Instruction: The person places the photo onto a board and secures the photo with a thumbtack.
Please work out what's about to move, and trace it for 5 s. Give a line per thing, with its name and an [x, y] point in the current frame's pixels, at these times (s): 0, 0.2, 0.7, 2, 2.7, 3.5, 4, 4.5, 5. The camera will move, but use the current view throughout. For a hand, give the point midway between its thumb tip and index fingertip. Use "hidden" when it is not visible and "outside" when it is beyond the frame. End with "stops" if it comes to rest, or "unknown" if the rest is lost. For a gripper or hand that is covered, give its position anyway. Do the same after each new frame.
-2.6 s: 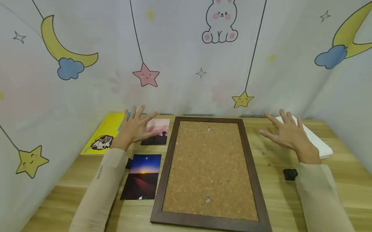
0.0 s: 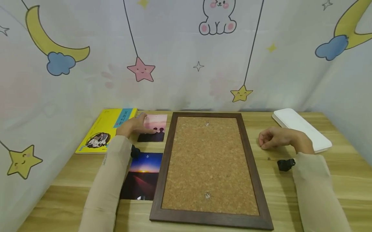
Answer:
pink photo with silhouetted people: [153, 128] [153, 128] [152, 130] [154, 118] [175, 122] [193, 132] [201, 134] [205, 136] [205, 136]
left hand: [149, 122] [150, 120] [147, 122] [147, 99] [167, 105] [183, 114] [189, 118] [192, 122] [193, 122]
right hand: [257, 147] [254, 144] [244, 136] [236, 119] [229, 114] [217, 112] [208, 116] [203, 123] [200, 124]

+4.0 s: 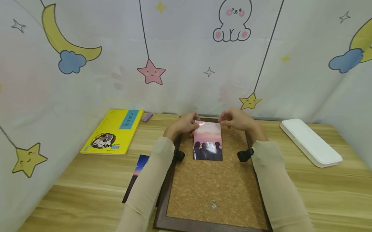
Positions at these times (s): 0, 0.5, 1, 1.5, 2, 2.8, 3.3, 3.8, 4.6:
left hand: [196, 123] [199, 127] [200, 127] [200, 128] [199, 129] [198, 130] [198, 131] [197, 137] [185, 143]
right hand: [216, 123] [210, 129] [206, 130] [206, 129] [206, 129] [207, 128] [211, 133] [219, 140] [229, 148]

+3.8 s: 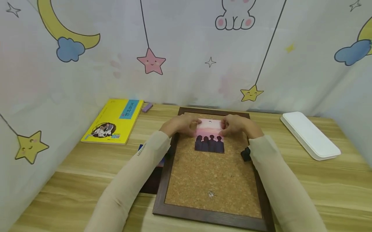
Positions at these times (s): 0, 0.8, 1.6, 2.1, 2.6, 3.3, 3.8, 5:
dark blue sunset photo: [152, 176] [152, 176] [152, 176] [152, 176] [152, 176] [152, 176] [151, 171] [146, 168]
left hand: [196, 128] [185, 134] [181, 138] [177, 143] [167, 142] [147, 145] [145, 146] [146, 141]
right hand: [218, 131] [228, 139] [235, 145] [238, 150] [248, 150] [268, 158] [270, 161] [267, 155]

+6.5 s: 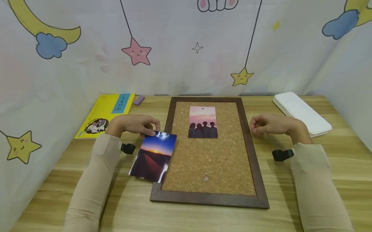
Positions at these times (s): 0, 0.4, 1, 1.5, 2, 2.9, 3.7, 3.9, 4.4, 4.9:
dark blue sunset photo: [153, 157] [168, 152] [181, 154] [189, 157] [197, 157] [204, 160] [204, 163] stops
left hand: [154, 133] [164, 130] [175, 132] [184, 133] [189, 133] [192, 138] [191, 142] stops
right hand: [248, 131] [240, 124] [231, 124] [225, 126] [219, 128] [204, 137] [198, 144] stops

